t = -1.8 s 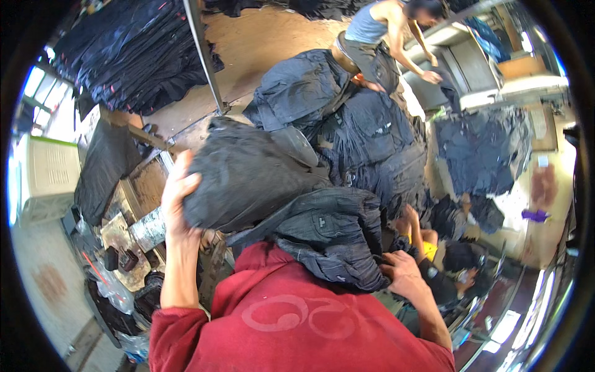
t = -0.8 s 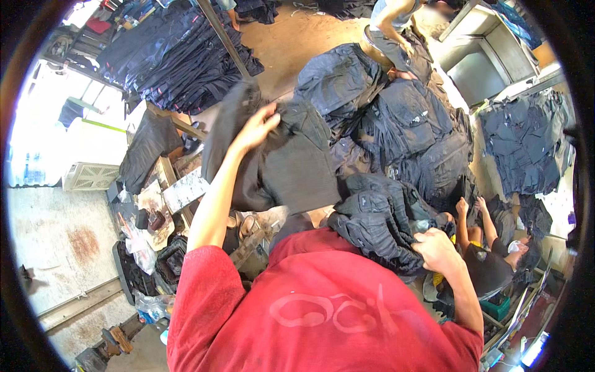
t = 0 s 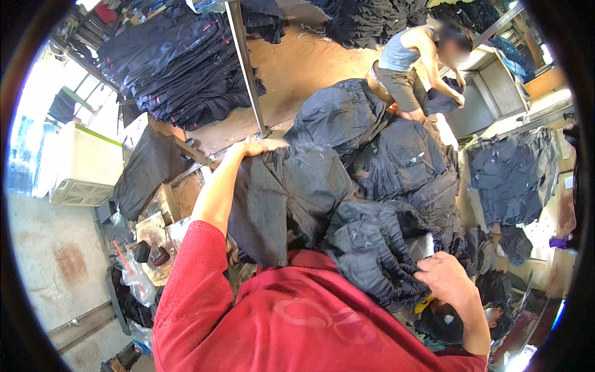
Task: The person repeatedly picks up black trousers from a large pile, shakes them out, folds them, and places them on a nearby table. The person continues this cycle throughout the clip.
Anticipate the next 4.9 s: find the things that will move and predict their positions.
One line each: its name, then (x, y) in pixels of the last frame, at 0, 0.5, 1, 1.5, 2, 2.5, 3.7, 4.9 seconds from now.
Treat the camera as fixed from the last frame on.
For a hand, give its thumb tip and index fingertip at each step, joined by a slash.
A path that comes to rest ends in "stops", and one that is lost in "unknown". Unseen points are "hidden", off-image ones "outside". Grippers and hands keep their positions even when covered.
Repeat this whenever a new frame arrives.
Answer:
bundle of dark shorts: (377, 249) (357, 184) (284, 157) (326, 209) (450, 234) (398, 152) (379, 88) (379, 88)
black shorts: (284, 195) (292, 186) (276, 223) (271, 236) (275, 232) (274, 257) (335, 223) (357, 112)
left hand: (265, 148)/(254, 140) (299, 114)/(299, 103) (324, 242)/(342, 224) (251, 192)/(236, 181) (250, 193)/(242, 181) (258, 214)/(256, 207) (376, 158)/(360, 143) (352, 21)/(328, 20)
right hand: (426, 282)/(421, 280) (387, 246)/(375, 241) (359, 200)/(335, 188) (407, 234)/(402, 222) (492, 223)/(506, 216) (432, 156)/(439, 148) (401, 186)/(371, 173) (405, 71)/(394, 64)

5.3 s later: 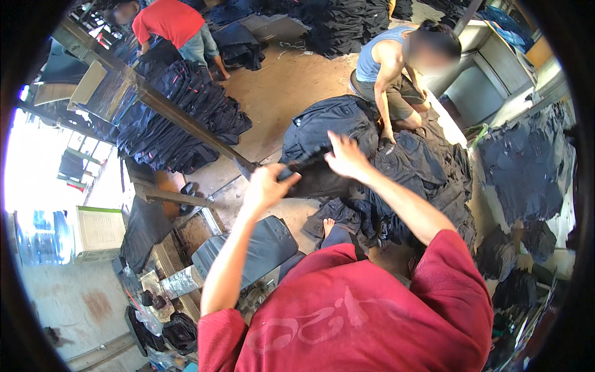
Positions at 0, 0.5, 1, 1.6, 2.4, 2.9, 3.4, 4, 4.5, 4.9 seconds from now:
black shorts: (316, 177) (322, 214) (309, 156) (328, 142) stops
left hand: (293, 180)/(287, 170) (329, 219)/(325, 198) (304, 237)/(297, 222) (272, 223)/(260, 215) (256, 229)/(243, 224) (261, 229)/(248, 222) (263, 230)/(250, 222) (259, 233)/(246, 222) (257, 233)/(244, 221) (270, 216)/(255, 211)
right hand: (320, 158)/(329, 133) (307, 194)/(313, 188) (315, 142)/(301, 120) (356, 88)/(361, 69) unknown

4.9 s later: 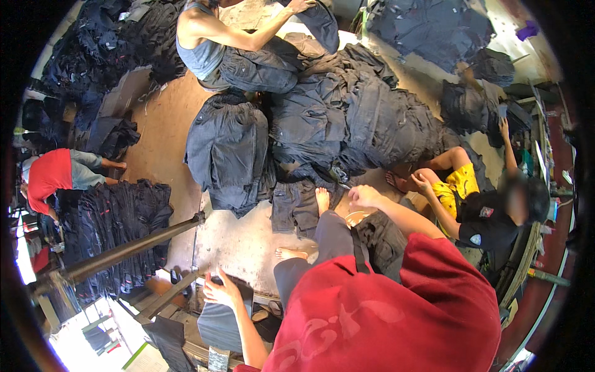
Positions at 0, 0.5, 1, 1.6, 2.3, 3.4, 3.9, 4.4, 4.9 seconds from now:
stack of black shorts: (311, 116) (311, 116) (304, 123) (304, 126) (311, 107) (286, 213) (221, 331) (218, 326) (218, 326)
left hand: (219, 270)/(208, 275) (210, 290)/(210, 294) (213, 297)/(212, 299) (211, 303)/(213, 304) (213, 296)/(215, 297) (250, 245)/(277, 217) (191, 335)/(199, 320) (206, 359)/(198, 358) (214, 360)/(207, 364)
right hand: (350, 207)/(350, 198) (307, 148)/(312, 159) (300, 137)/(297, 146) (303, 131)/(297, 143) (326, 115)/(317, 115) (324, 254)/(304, 257) (244, 366)/(239, 370) (257, 371)/(260, 369) (241, 369)/(238, 363)

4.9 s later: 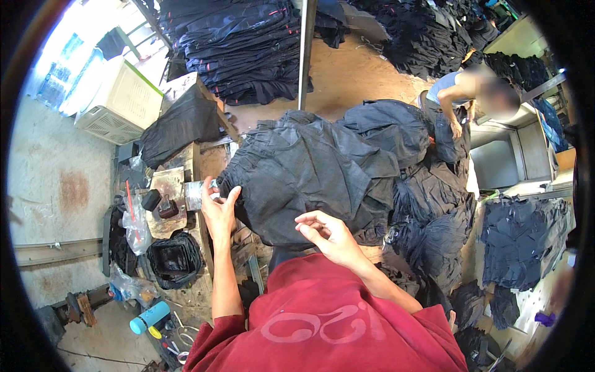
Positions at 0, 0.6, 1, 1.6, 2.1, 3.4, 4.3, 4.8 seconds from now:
black shorts: hidden (319, 213) (428, 239) (378, 255) (374, 218) hidden hidden hidden
bundle of dark shorts: hidden hidden hidden hidden hidden (389, 211) (440, 254) (338, 209)
left hand: (235, 188)/(211, 179) (328, 265)/(331, 252) (270, 196)/(248, 176) (226, 176)/(220, 164) (220, 179)/(212, 164) (330, 236)/(327, 217) (256, 172)/(236, 158) (357, 271)/(368, 261)
right hand: (303, 227)/(298, 220) (342, 219)/(351, 188) (477, 258)/(472, 255) (405, 260)/(399, 259) (387, 232)/(379, 234) (402, 252)/(390, 237) (477, 261)/(484, 252) (372, 232)/(377, 220)

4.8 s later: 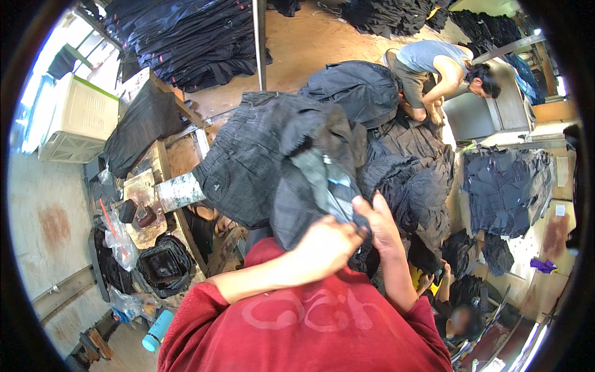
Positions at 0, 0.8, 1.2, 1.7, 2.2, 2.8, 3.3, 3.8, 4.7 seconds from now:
bundle of dark shorts: (316, 181) (351, 193) (349, 176) (415, 219) (438, 248) (432, 268) (426, 263) (428, 222) (351, 184)
left hand: (347, 244)/(357, 231) (227, 174)/(224, 165) (345, 255)/(347, 239) (219, 173)/(195, 170) (380, 242)/(401, 224) (354, 215)/(363, 220) (404, 176)/(411, 160) (224, 159)/(197, 150) (289, 205)/(266, 181)
right hand: (356, 201)/(359, 186) (374, 208)/(375, 198) (360, 213)/(363, 200) (450, 228)/(452, 224) (467, 264)/(468, 262) (453, 284)/(452, 286) (451, 280)/(450, 280) (445, 235)/(448, 227) (368, 194)/(367, 185)

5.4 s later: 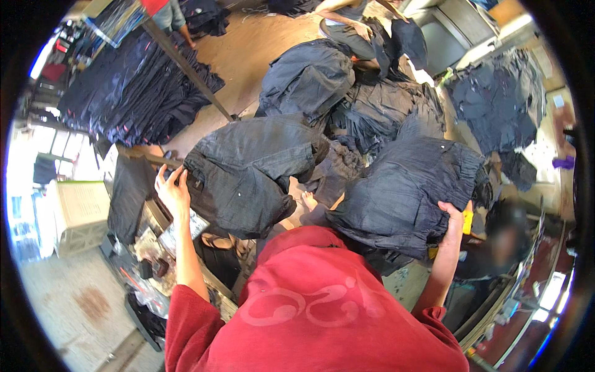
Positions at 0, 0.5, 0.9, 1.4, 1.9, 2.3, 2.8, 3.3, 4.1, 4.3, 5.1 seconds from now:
bundle of dark shorts: (409, 195) (434, 209) (437, 215) (431, 220) (424, 197) (333, 171) (316, 179) (366, 197) (322, 102) (305, 78) (314, 74)
black shorts: hidden (357, 172) (345, 166) (341, 166) (341, 166) hidden hidden hidden hidden hidden hidden
left hand: (183, 172)/(177, 167) (360, 220)/(365, 215) (351, 199)/(353, 194) (357, 135)/(367, 123) (188, 151)/(176, 159) (211, 171)/(200, 175) (333, 240)/(331, 218) (309, 210)/(317, 187) (252, 162)/(241, 153) (253, 164)/(241, 156) (247, 168)/(232, 168)
right hand: (442, 204)/(443, 198) (464, 224)/(459, 224) (462, 234)/(466, 228) (456, 238)/(457, 233) (455, 209)/(453, 202) (346, 177)/(345, 168) (344, 196)/(343, 191) (420, 195)/(412, 189) (353, 99)/(346, 97) (340, 73)/(332, 69) (315, 74)/(324, 75)

